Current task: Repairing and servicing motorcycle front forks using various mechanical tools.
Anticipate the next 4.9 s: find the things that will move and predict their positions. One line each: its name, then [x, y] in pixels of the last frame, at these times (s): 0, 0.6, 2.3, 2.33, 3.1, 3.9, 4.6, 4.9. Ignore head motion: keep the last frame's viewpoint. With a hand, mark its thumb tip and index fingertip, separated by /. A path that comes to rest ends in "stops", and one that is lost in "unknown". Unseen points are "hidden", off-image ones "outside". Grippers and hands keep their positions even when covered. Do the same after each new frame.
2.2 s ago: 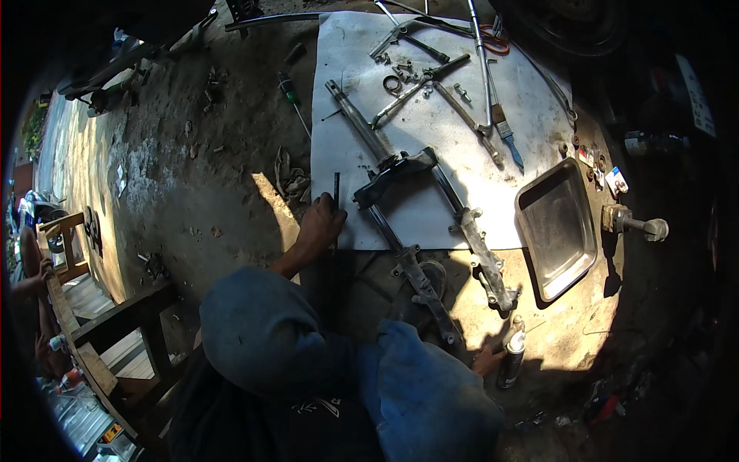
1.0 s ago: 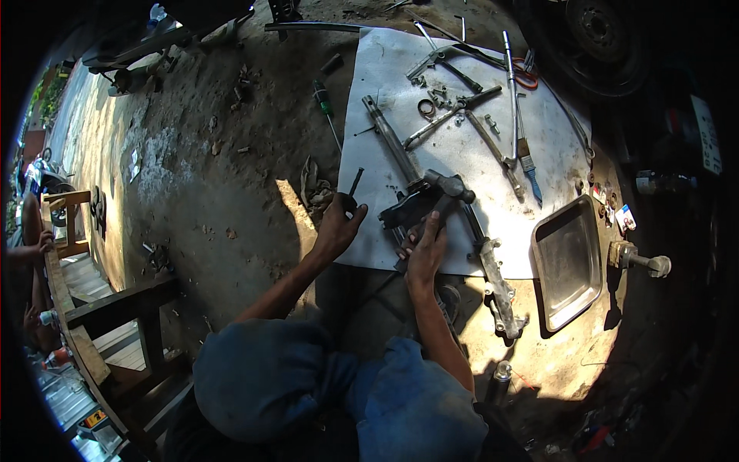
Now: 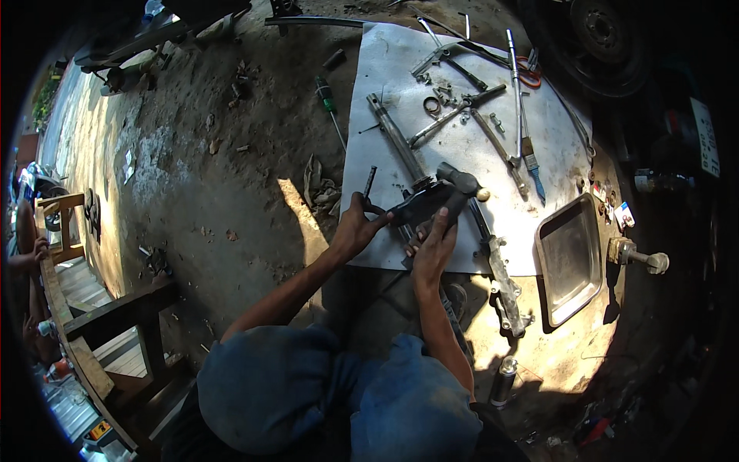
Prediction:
motorcycle front fork assembly: [423, 203] [423, 203] [423, 203] [423, 203] [433, 198] [414, 210] [406, 212] [406, 212]
ball-peen hammer: [451, 203] [432, 236] [510, 167] [509, 168] [501, 202] stops
dark steel chisel: [367, 191] [351, 190] [348, 196] [344, 199] [355, 221] [355, 221] [341, 165] [459, 257]
left hand: [393, 214]/[367, 205] [385, 201]/[370, 202] [366, 196]/[358, 191] [358, 191]/[345, 182] [402, 107]/[392, 125] [366, 128]/[366, 133] [355, 174]/[351, 172] [463, 257]/[465, 241]
right hand: [448, 210]/[435, 220] [443, 249]/[445, 222] [499, 178]/[509, 164] [503, 182]/[514, 168] [498, 287]/[517, 274] [421, 324]/[438, 314] [505, 220]/[521, 212] [494, 210]/[507, 207]

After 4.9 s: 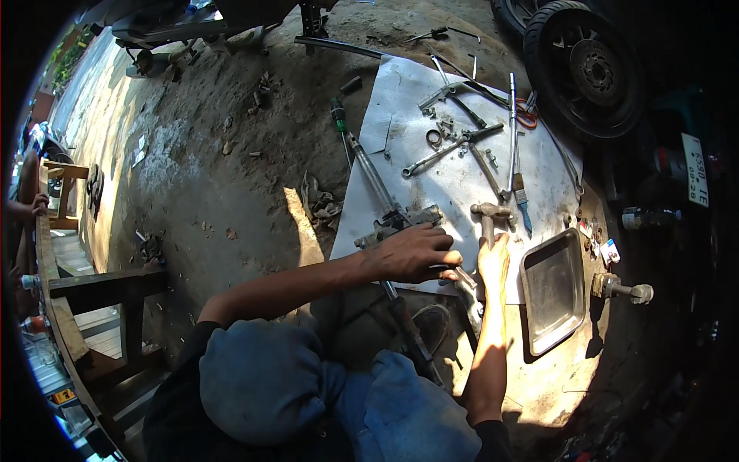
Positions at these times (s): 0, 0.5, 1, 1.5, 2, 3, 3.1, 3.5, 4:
ball-peen hammer: [488, 228] [511, 304] [492, 317] [501, 353] [467, 313] [452, 302] [461, 321] [475, 318] [505, 294]
dark steel chisel: [445, 267] [452, 258] [444, 250] [442, 258] [437, 257] [422, 257] [428, 258] [445, 259] [460, 231]
left hand: [449, 273]/[452, 259] [446, 267]/[450, 252] [435, 270]/[441, 260] [435, 266]/[441, 258] [430, 267]/[436, 257] [428, 257]/[419, 257] [429, 248]/[420, 250] [446, 257]/[437, 252] [466, 237]/[448, 232]
right hand: [481, 239]/[494, 237] [501, 319]/[501, 309] [476, 329]/[471, 312] [453, 327]/[447, 325] [456, 321]/[447, 324] [451, 337]/[448, 331] [444, 339]/[446, 331] [466, 335]/[460, 326] [499, 303]/[484, 299]

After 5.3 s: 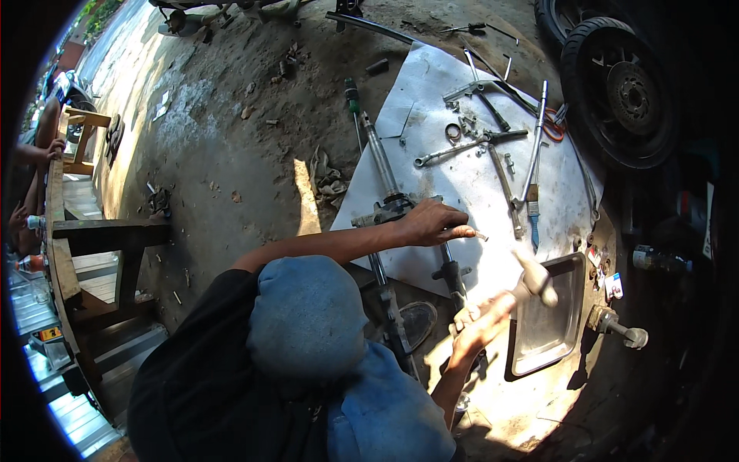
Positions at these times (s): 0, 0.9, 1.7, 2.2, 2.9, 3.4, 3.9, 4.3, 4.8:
motorcycle front fork assembly: [397, 211] [397, 211] [397, 211] [397, 211] [412, 202] [400, 209] [392, 212] stops
ball-peen hammer: [520, 293] [428, 321] [431, 324] [489, 280] [484, 278] [484, 278] [484, 278] [480, 279] [508, 280]
dark steel chisel: [466, 231] [407, 262] [410, 254] [379, 135] [367, 177] [371, 171] [404, 166] [454, 241] [442, 245]
left hand: [467, 231]/[451, 224] [418, 252]/[407, 254] [416, 243]/[407, 245] [388, 139]/[375, 151] [395, 138]/[380, 140] [397, 135]/[388, 141] [404, 186]/[392, 172] [452, 254]/[443, 235] [438, 254]/[435, 236]
right hand: [520, 308]/[503, 299] [428, 323]/[429, 321] [425, 329]/[432, 323] [483, 290]/[497, 285] [458, 344]/[479, 332] [394, 353]/[419, 340] [485, 322]/[499, 314] [479, 309]/[493, 303] [509, 310]/[501, 311]

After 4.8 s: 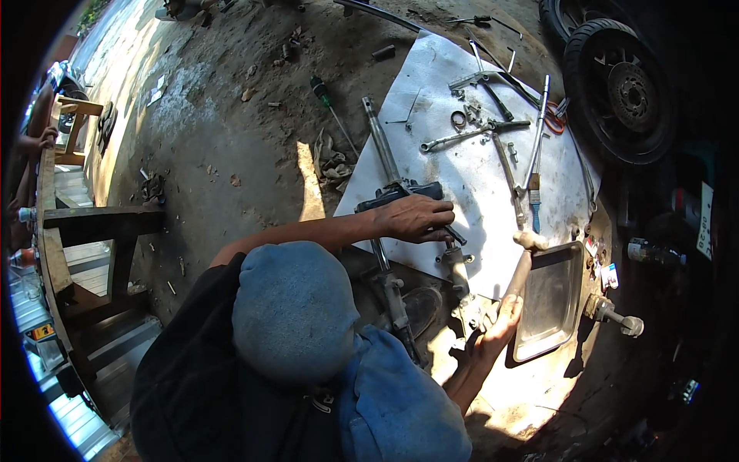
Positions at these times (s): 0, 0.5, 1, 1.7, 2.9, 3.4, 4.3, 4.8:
ball-peen hammer: [522, 266] [509, 297] [473, 288] [476, 326] [456, 320] [433, 300] [495, 286] [509, 264]
dark steel chisel: [451, 231] [451, 232] [444, 235] [441, 237] [414, 236] [413, 233] [456, 215] [456, 203]
left hand: [447, 240]/[444, 222] [445, 240]/[443, 222] [437, 243]/[442, 226] [435, 244]/[440, 227] [415, 241]/[415, 229] [416, 240]/[411, 228] [448, 225]/[447, 214] [451, 210]/[448, 199]
right hand: [515, 298]/[507, 299] [485, 322]/[478, 306] [456, 313]/[447, 303] [450, 330]/[453, 320] [437, 326]/[439, 320] [422, 316]/[431, 309] [477, 305]/[472, 299] [490, 284]/[479, 285]

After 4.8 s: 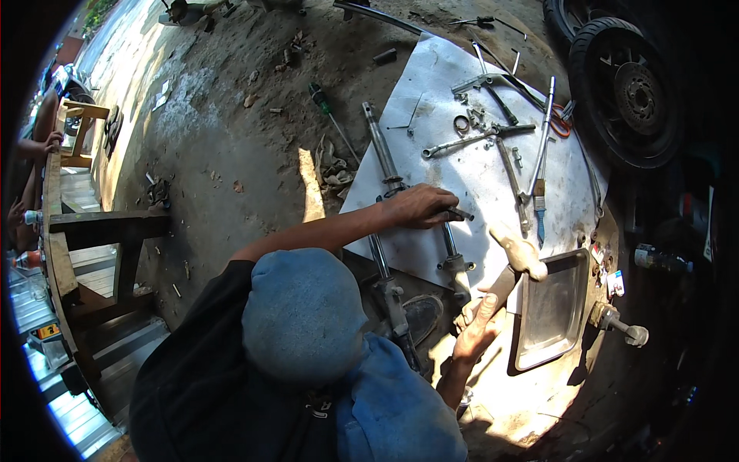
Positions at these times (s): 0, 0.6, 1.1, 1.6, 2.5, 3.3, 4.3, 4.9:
motorcycle front fork assembly: [398, 194] [398, 194] [398, 194] [400, 206] [413, 263] [574, 149] [537, 131] [523, 99]
ball-peen hammer: [508, 275] [483, 376] [484, 359] [483, 364] [482, 374] stops
dark steel chisel: [457, 211] [342, 135] [350, 167] hidden hidden hidden hidden hidden
steel bearing race ring: hidden [393, 182] [393, 182] [393, 182] [393, 182] [393, 182] [393, 182] [535, 94]
thin black seal ring: hidden hidden hidden hidden [383, 111] [376, 155] stops
left hand: [452, 218]/[449, 206] [351, 147]/[342, 150] [363, 170]/[351, 159] [408, 180]/[384, 188] [330, 70]/[324, 53] outside [432, 16]/[468, 23] [439, 11]/[474, 24]
right hand: [489, 294]/[478, 294] [475, 378]/[474, 381] [473, 361]/[485, 358] [430, 221]/[449, 214] [443, 292]/[453, 292] [551, 183]/[547, 187] [588, 201]/[644, 142] [525, 93]/[583, 21]

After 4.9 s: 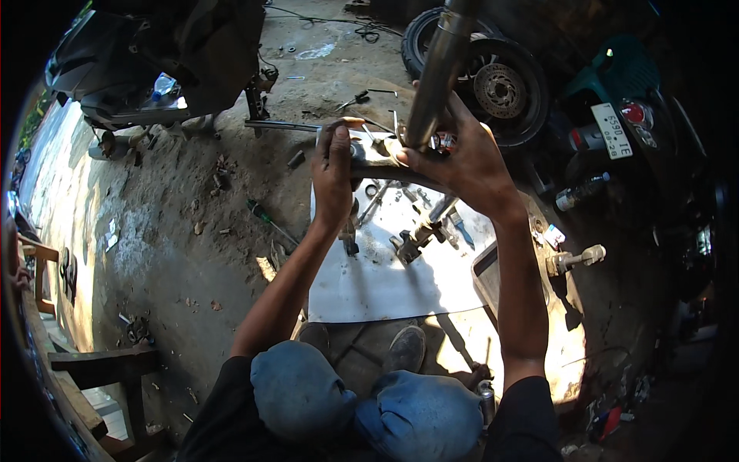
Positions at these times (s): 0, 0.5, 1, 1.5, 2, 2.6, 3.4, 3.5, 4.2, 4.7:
motorcycle front fork assembly: [398, 164] [400, 162] [391, 167] [404, 164] [409, 168] [389, 163] [383, 164] [380, 169] [369, 170] [337, 177]
rectangular metal tray: [490, 283] [490, 283] [490, 283] [490, 283] [490, 283] [490, 283] [509, 284] [504, 282] [464, 273] [470, 219]
steel bearing race ring: [413, 141] [444, 23] [417, 75] [432, 68] [461, 172] [467, 208] hidden hidden hidden hidden
left hand: [335, 129]/[356, 126] [332, 124]/[353, 123] [335, 127]/[353, 126] [337, 126]/[356, 128] [341, 130]/[363, 132] [319, 131]/[344, 126] [328, 132]/[333, 136] [328, 136]/[330, 139] [324, 139]/[329, 148] [276, 169]/[278, 158]
right hand: [397, 162]/[418, 95] [440, 27]/outside [392, 115]/[431, 30] [404, 86]/[420, 55] unknown

